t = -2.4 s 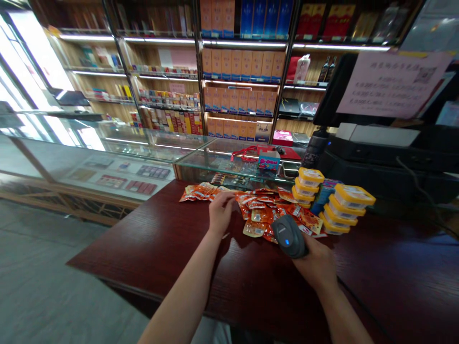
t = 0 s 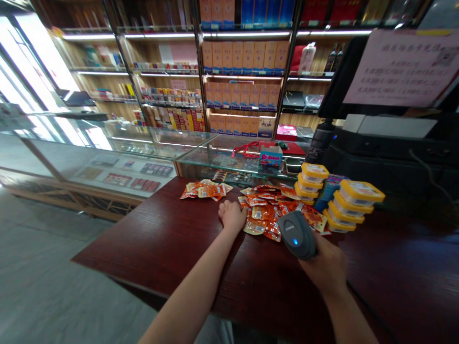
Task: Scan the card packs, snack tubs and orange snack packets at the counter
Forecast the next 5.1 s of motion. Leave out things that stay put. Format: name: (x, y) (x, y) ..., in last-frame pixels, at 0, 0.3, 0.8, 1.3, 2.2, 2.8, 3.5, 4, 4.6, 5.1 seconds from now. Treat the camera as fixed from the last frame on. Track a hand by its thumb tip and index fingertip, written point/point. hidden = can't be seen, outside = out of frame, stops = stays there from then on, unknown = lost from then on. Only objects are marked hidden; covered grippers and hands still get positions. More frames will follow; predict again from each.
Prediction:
dark gray barcode scanner: (297, 235) (296, 235) (295, 233) (287, 233) (299, 233) (300, 233) (296, 233) (286, 242) (287, 244) (289, 240)
orange snack packet: (244, 203) (239, 200) (239, 191) (241, 191) (224, 192) (220, 187) (220, 187) hidden hidden hidden
orange snack packet: hidden hidden hidden hidden hidden (251, 223) (239, 212) (242, 189) (250, 192) (229, 185)
left hand: (246, 207)/(241, 212) (237, 202)/(236, 208) (242, 200)/(237, 200) (241, 204)/(238, 205) (222, 195)/(218, 196) (230, 200)/(231, 199) (240, 206)/(234, 210) (241, 200)/(236, 203) (243, 201)/(240, 203) (227, 194)/(221, 197)
right hand: (301, 243)/(299, 234) (301, 244)/(299, 236) (295, 242)/(296, 233) (278, 244)/(278, 238) (302, 240)/(305, 231) (302, 240)/(305, 232) (300, 240)/(301, 231) (293, 252)/(288, 239) (294, 255)/(289, 247) (296, 250)/(293, 242)

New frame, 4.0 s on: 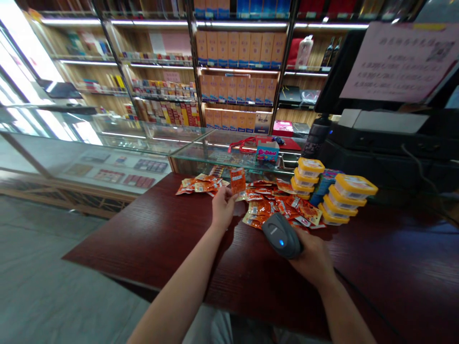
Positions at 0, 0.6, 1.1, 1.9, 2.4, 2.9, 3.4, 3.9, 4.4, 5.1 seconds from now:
orange snack packet: (238, 184) (246, 187) (225, 181) (210, 185) (209, 185) (209, 185) (209, 185) (209, 185) (209, 185) hidden
orange snack packet: hidden hidden hidden hidden (251, 196) (248, 200) (244, 184) (246, 185) (241, 182) (209, 184)
left hand: (237, 195)/(232, 198) (239, 197)/(236, 199) (223, 189)/(217, 193) (219, 191)/(218, 187) (246, 194)/(243, 200) (247, 198)/(244, 195) (243, 197)/(241, 196) (244, 197)/(243, 197) (242, 194)/(240, 192) (211, 185)/(205, 181)

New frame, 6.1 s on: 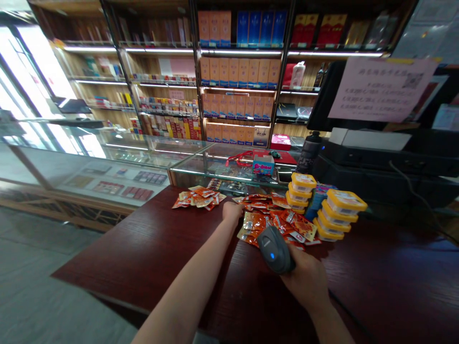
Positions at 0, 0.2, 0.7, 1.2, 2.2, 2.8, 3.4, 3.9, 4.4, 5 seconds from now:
dark gray barcode scanner: (275, 249) (274, 249) (282, 250) (287, 254) (288, 251) (285, 251) (277, 249) (273, 251) (272, 249) (282, 248)
orange snack packet: (242, 202) (234, 205) (235, 196) (244, 200) (237, 198) (203, 196) (201, 192) stops
orange snack packet: hidden hidden hidden hidden hidden hidden hidden (258, 196) (257, 196) (242, 200)
left hand: (246, 205)/(241, 209) (236, 205)/(233, 211) (237, 205)/(235, 207) (241, 210)/(240, 214) (237, 207)/(236, 211) (198, 199)/(203, 197) (237, 202)/(239, 200) (251, 195)/(254, 198) (250, 196)/(252, 199) (242, 209)/(237, 210)

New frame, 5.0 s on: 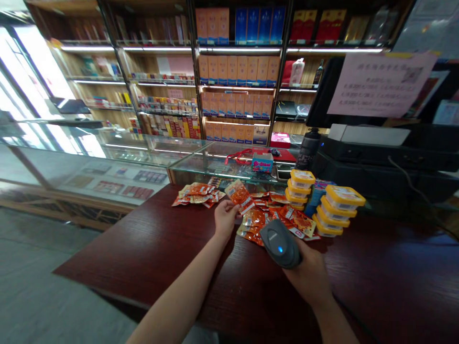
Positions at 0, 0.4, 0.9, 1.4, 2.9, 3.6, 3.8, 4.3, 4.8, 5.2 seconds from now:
dark gray barcode scanner: (280, 244) (285, 248) (284, 249) (287, 244) (282, 244) (282, 243) (283, 243) (288, 246) (287, 254) (289, 250)
orange snack packet: (240, 196) (245, 202) (250, 201) (222, 198) (216, 201) stops
orange snack packet: hidden hidden hidden hidden hidden hidden (229, 201) (237, 195) (241, 200) (243, 198)
left hand: (241, 206)/(236, 207) (245, 211)/(240, 213) (248, 212)/(244, 215) (217, 200)/(218, 199) unknown
right hand: (283, 257)/(280, 241) (285, 262)/(280, 249) (284, 261)/(280, 242) (287, 256)/(285, 247) (285, 257)/(281, 245) (284, 257)/(281, 243) (285, 257)/(281, 244) (288, 257)/(284, 245) (285, 266)/(280, 256) (288, 261)/(284, 249)

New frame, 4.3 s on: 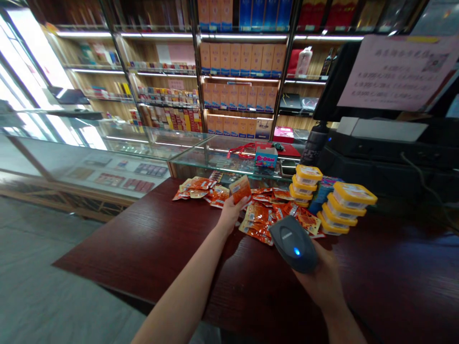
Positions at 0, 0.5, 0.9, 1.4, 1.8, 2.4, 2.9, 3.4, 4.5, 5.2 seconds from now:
orange snack packet: (241, 190) (244, 195) (247, 194) (219, 192) (222, 193) (220, 194) (220, 194) (220, 194) (220, 194) hidden
orange snack packet: hidden hidden hidden hidden (244, 202) (244, 202) (243, 199) (237, 192) (258, 194) (220, 192)
left hand: (248, 198)/(248, 196) (250, 201)/(248, 194) (253, 202)/(249, 200) (216, 197)/(215, 191) (235, 206)/(236, 204) (232, 204)/(236, 200) (242, 203)/(240, 199) (236, 201)/(230, 198) (256, 206)/(246, 207) (217, 194)/(213, 190)
right hand: (293, 255)/(290, 243) (291, 264)/(285, 254) (293, 259)/(289, 247) (294, 257)/(291, 248) (294, 256)/(292, 246) (292, 257)/(289, 245) (291, 256)/(287, 238) (292, 257)/(287, 243) (294, 257)/(291, 248) (294, 254)/(292, 242)

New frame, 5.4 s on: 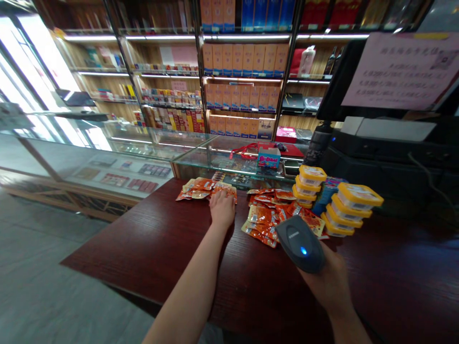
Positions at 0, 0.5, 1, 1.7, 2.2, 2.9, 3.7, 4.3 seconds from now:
dark gray barcode scanner: (301, 244) (298, 243) (294, 243) (295, 243) (292, 249) (289, 256) (295, 245) (293, 246)
orange snack packet: hidden (260, 192) (258, 191) (248, 189) (248, 193) (252, 196) (231, 193) (223, 196)
left hand: (233, 200)/(234, 198) (237, 204)/(234, 196) (246, 195)/(248, 195) (238, 188)/(241, 183) (236, 191)/(237, 190) (239, 193)/(239, 191) (215, 193)/(213, 194) (189, 220)/(192, 211)
right hand: (297, 255)/(296, 243) (298, 255)/(297, 247) (296, 257)/(292, 244) (296, 256)/(292, 241) (294, 263)/(288, 242) (292, 269)/(284, 258) (297, 256)/(297, 249) (294, 259)/(294, 249)

